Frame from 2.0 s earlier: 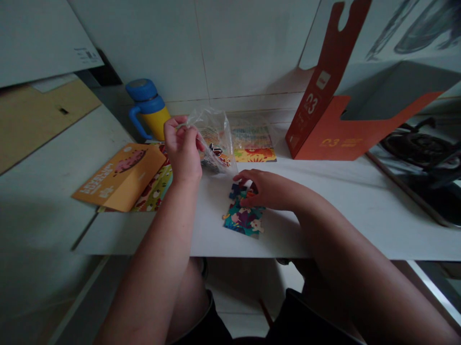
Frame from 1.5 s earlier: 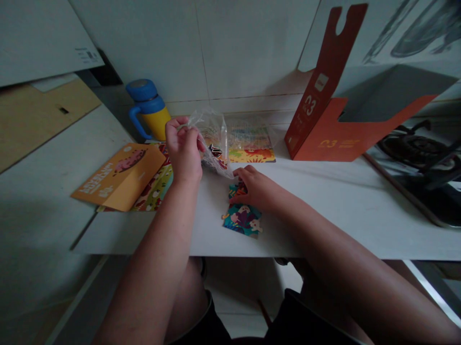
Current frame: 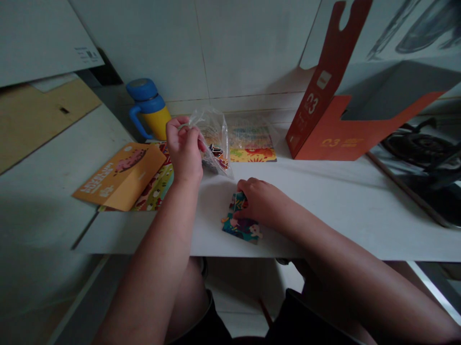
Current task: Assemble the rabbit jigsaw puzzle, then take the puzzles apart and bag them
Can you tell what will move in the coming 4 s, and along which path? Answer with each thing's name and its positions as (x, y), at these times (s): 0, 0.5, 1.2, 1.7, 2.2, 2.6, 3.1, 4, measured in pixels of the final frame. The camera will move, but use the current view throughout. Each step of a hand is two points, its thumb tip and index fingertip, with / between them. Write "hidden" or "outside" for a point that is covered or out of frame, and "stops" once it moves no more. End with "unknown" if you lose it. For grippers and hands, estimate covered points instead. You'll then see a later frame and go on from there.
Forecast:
stack of teal puzzle pieces: (240, 201) (241, 196) (246, 190) (254, 143) hidden hidden hidden hidden
right hand: (236, 217)/(240, 197) (237, 207)/(242, 190) (237, 205)/(244, 198) (230, 153)/(242, 147) unknown

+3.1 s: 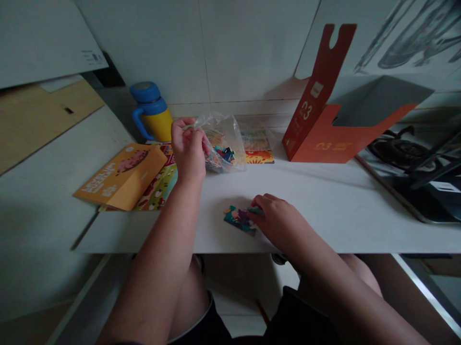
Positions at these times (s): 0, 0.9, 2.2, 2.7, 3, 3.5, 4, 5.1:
teal and purple puzzle pieces: (242, 218) (242, 220) (236, 176) hidden hidden hidden hidden hidden
left hand: (200, 122)/(193, 123) (201, 122)/(193, 124) (201, 124)/(193, 124) (200, 123)/(191, 124) (200, 123)/(191, 124) (204, 128)/(192, 124) (201, 136)/(193, 126) (204, 134)/(194, 126)
right hand: (252, 213)/(254, 209) (250, 226)/(251, 215) (228, 180)/(229, 174) (170, 266)/(175, 256) (185, 239)/(178, 219) (256, 151)/(254, 152) (243, 173)/(242, 165) (241, 179)/(240, 180)

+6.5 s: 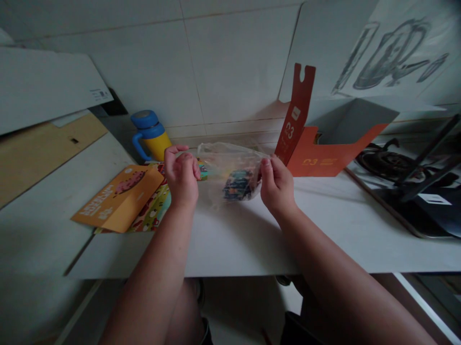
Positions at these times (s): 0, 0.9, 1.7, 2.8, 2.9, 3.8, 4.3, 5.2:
clear plastic bag of puzzle pieces: (232, 174) (243, 175) (242, 177) (324, 134) (333, 129) (331, 139) stops
empty clear plastic bag: (239, 158) (239, 158) (239, 158) (239, 158) (239, 158) (239, 158) (245, 166) (244, 163)
left hand: (192, 154)/(186, 152) (230, 171)/(225, 167) (221, 165)/(223, 167) (218, 177)/(221, 178) (218, 177)/(221, 178) (219, 179)/(221, 181) (233, 186)/(236, 171) (228, 179)/(231, 165)
right hand: (262, 162)/(261, 178) (253, 166)/(266, 159) (259, 181)/(250, 173) unknown

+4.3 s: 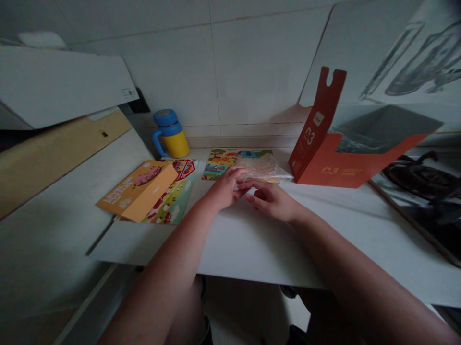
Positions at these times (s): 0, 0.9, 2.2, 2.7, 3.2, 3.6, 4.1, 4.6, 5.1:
empty clear plastic bag: (261, 169) (260, 166) (200, 147) (200, 151) (201, 152) (202, 152) (202, 152) (200, 153) hidden
colorful animal jigsaw puzzle: (232, 163) (232, 163) (232, 163) (232, 163) (247, 166) (248, 164) (249, 165) (250, 169) (249, 171)
stack of green-backed puzzle pieces: hidden hidden hidden hidden hidden (248, 169) (249, 176) (250, 179) (251, 180)
left hand: (246, 188)/(249, 173) (241, 180)/(246, 167) (209, 162)/(209, 161) (208, 169)/(210, 168) (208, 171)/(210, 171) stops
right hand: (246, 198)/(239, 192) (252, 190)/(247, 182) (272, 176)/(284, 167) (276, 169)/(281, 173) (267, 177)/(268, 179) (261, 183)/(258, 173) (261, 183)/(262, 174) (266, 181)/(266, 181) (269, 180)/(268, 182)

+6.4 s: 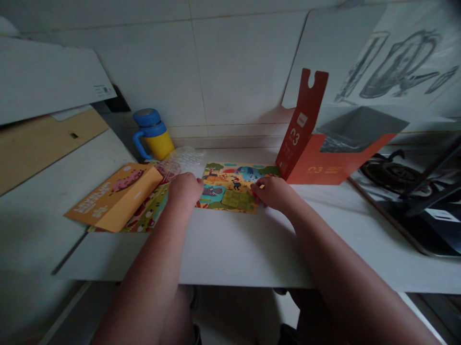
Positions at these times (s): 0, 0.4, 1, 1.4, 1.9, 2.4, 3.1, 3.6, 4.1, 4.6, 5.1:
stack of green-backed puzzle pieces: (237, 199) (237, 200) (237, 200) (241, 197) (265, 177) (257, 184) (254, 186) (245, 187) (240, 187) stops
left hand: (198, 178)/(194, 183) (230, 212)/(233, 191) (230, 213)/(231, 194) (239, 210)/(243, 186) (246, 216)/(245, 201) (244, 206)/(240, 206) (236, 204)/(234, 192) (231, 207)/(231, 202) (232, 188)/(225, 186) (220, 207)/(225, 195) (221, 195)/(224, 195)
right hand: (253, 186)/(255, 195) (248, 213)/(250, 198) (242, 199)/(245, 195) (243, 198)/(245, 194) (266, 177)/(266, 178) (256, 184)/(261, 187) (253, 183)/(256, 187) (245, 185)/(246, 187) (234, 193)/(235, 188) (240, 186)/(242, 187) (239, 186)/(242, 187)

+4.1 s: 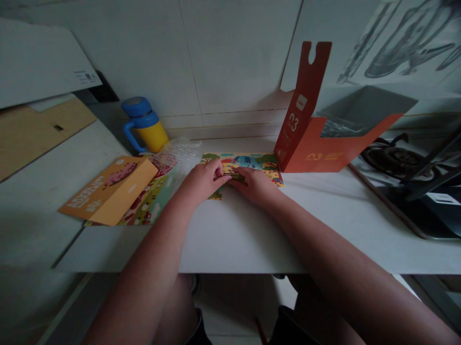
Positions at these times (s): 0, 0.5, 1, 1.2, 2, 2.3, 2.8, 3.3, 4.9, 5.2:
stack of green-backed puzzle pieces: (236, 177) (236, 174) (236, 174) (236, 173) (230, 173) (237, 172) (235, 174) (236, 175) (262, 169) (264, 168)
left hand: (228, 178)/(221, 176) (216, 198)/(221, 186) (217, 186)/(220, 186) (213, 180)/(213, 181) (226, 182)/(223, 166) (206, 187)/(197, 173) (204, 192)/(196, 177) (194, 181)/(195, 179) (199, 168)/(201, 168) (198, 168)/(197, 168)
right hand: (231, 184)/(231, 179) (236, 176)/(239, 177) (235, 176)/(239, 177) (234, 175)/(235, 172) (229, 179)/(230, 179) (236, 175)/(241, 177) (235, 177)/(242, 180) (234, 177)/(242, 180) (258, 170)/(265, 173) (260, 169)/(268, 173)

